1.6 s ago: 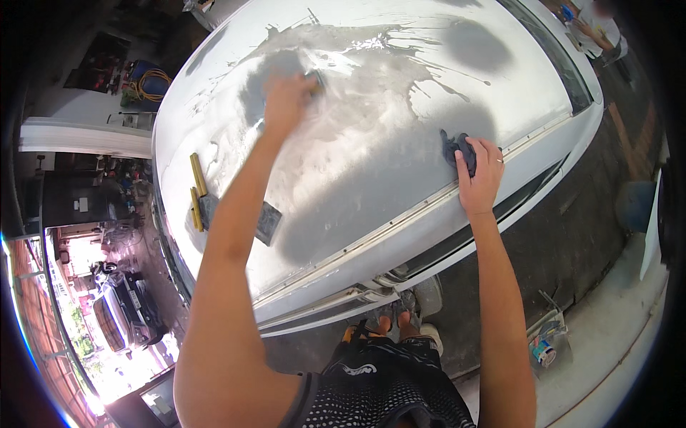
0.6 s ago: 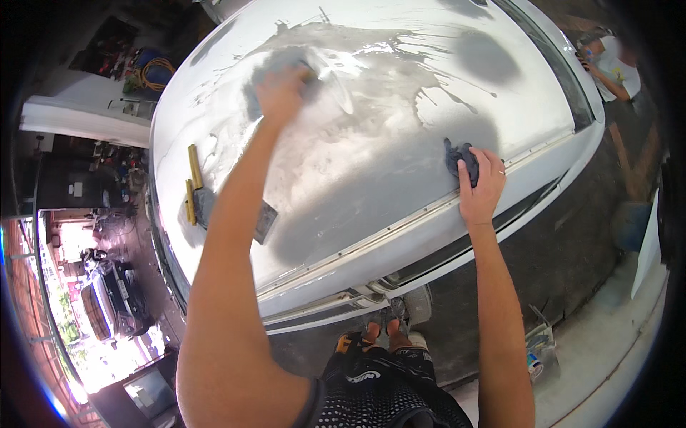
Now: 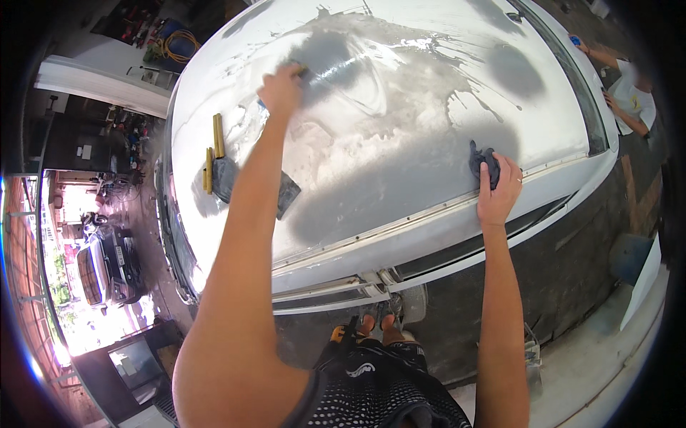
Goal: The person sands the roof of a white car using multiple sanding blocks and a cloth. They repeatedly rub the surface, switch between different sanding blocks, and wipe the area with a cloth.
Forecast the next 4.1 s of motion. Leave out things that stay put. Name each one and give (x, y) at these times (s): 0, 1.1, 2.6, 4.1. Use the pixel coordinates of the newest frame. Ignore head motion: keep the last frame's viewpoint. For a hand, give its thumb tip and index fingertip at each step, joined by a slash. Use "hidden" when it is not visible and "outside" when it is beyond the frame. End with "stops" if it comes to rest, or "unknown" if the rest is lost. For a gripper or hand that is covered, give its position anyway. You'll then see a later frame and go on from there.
blue sanding block: (282, 86) (316, 59) (334, 72) (331, 88)
yellow-backed gray sandpaper: (296, 75) (334, 52) (351, 70) (349, 84)
left hand: (297, 81)/(299, 69) (329, 60)/(341, 48) (343, 74)/(360, 65) (339, 96)/(355, 86)

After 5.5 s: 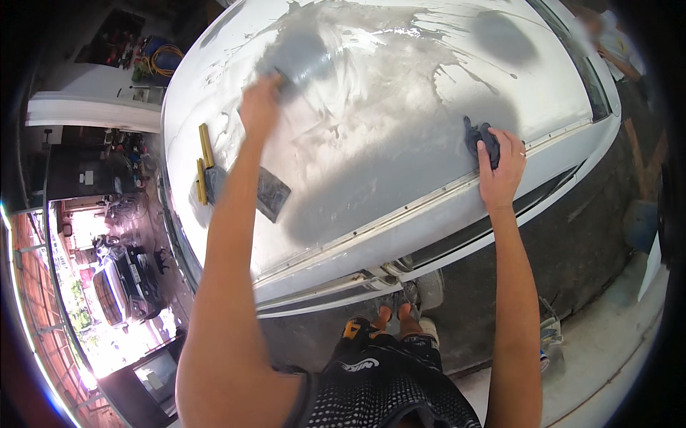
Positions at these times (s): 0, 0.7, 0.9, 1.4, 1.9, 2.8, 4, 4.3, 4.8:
blue sanding block: (264, 92) (269, 76) (297, 210) (322, 370) (312, 365) (353, 373) (232, 133) (219, 90) (397, 77)
yellow-backed gray sandpaper: (275, 81) (274, 66) (287, 187) (313, 360) (308, 348) (352, 355) (266, 222) stops
dark gray cloth: (481, 143) (483, 143) (483, 146) (478, 134) (414, 223) (414, 223) (438, 166) (442, 159) (453, 151)
left hand: (273, 95)/(279, 78) (277, 73)/(267, 62) (274, 184)/(278, 175) (303, 357)/(312, 349) (298, 363)/(300, 353) (368, 386)/(344, 365) (238, 148)/(223, 135) (225, 99)/(212, 91) (382, 101)/(389, 75)
right hand: (481, 145)/(491, 130) (481, 143)/(492, 129) (483, 140)/(493, 126) (463, 124)/(478, 107) (312, 343)/(313, 327) (338, 369)/(340, 354) (440, 152)/(448, 130) (444, 166)/(445, 144) (451, 167)/(453, 144)

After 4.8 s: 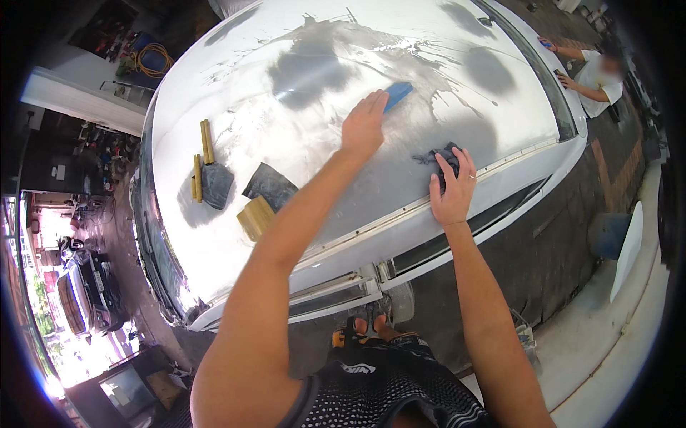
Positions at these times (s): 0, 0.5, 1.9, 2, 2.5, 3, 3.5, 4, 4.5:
blue sanding block: (392, 97) (242, 58) (246, 79) (231, 80) (378, 94) (252, 289) (206, 270) (211, 256) (220, 262)
curled yellow sandpaper: (197, 179) (197, 179) (197, 179) (197, 179) (197, 179) (197, 179) (197, 179) (198, 182) (265, 253)
left hand: (376, 118)/(385, 95) (241, 69)/(232, 58) (247, 95)/(239, 80) (234, 95)/(225, 82) (369, 114)/(372, 91) (265, 280)/(259, 261) (252, 247)/(230, 239) (256, 249)/(235, 239) (257, 243)/(233, 236)
right hand: (436, 177)/(439, 157) (431, 182)/(434, 161) (432, 178)/(433, 158) (436, 180)/(437, 160) (436, 175)/(437, 156) (440, 168)/(441, 151) (327, 158)/(314, 148) (201, 189)/(198, 188) (282, 245)/(288, 227)

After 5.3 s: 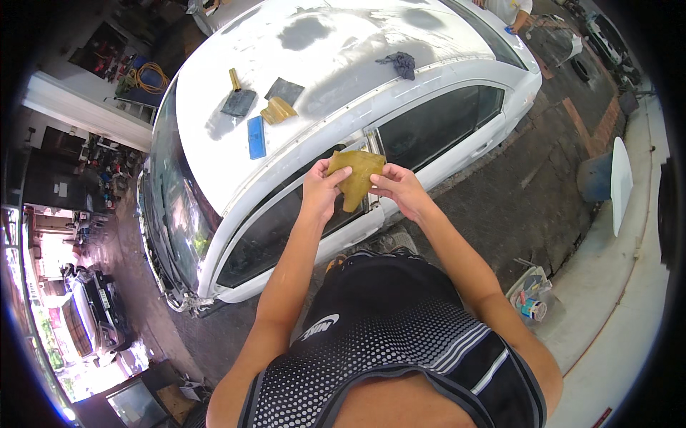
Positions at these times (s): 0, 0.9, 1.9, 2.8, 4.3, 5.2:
blue sanding block: (256, 137) (254, 131) (265, 142) (390, 209) (372, 215) (369, 191)
curled yellow sandpaper: (356, 174) (425, 216) (424, 219) (389, 193) (378, 203) (373, 197)
left hand: (348, 167)/(342, 159) (261, 141)/(245, 133) (261, 130)/(253, 136) (375, 216)/(379, 185) (376, 223)/(384, 187) (376, 215)/(369, 191)
right hand: (372, 176)/(373, 173) (425, 214)/(425, 207) (430, 212)/(426, 206) (390, 184)/(377, 178) (382, 202)/(375, 189) (381, 206)/(382, 195)

